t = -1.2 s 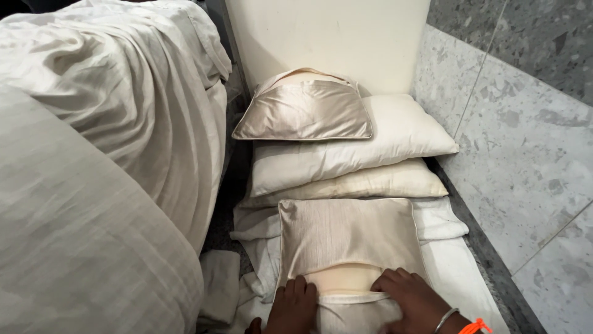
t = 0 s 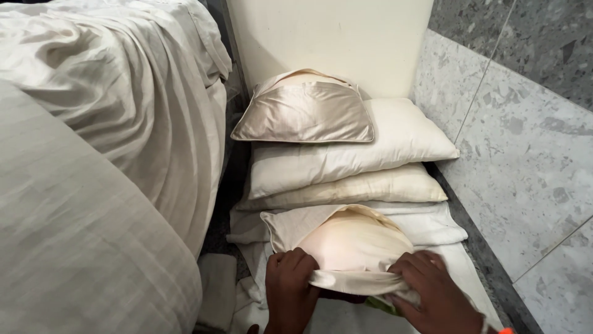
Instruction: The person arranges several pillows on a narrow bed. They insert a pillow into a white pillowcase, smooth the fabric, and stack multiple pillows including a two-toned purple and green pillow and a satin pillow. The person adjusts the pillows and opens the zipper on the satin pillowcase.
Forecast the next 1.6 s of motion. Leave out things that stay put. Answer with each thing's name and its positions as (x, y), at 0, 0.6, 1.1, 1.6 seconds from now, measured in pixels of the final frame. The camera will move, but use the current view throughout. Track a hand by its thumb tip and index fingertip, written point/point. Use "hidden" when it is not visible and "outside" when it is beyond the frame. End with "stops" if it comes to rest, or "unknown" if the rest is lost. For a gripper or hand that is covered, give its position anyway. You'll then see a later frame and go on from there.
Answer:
small cream cushion in beige satin cover: (347, 252) (366, 255) (377, 254) (358, 256)
left hand: (318, 277)/(313, 273) (337, 292)/(332, 279) (335, 295)/(341, 271) (320, 267)/(307, 266)
right hand: (399, 298)/(393, 271) (422, 281)/(421, 270) (436, 272)/(436, 261) (407, 291)/(412, 280)

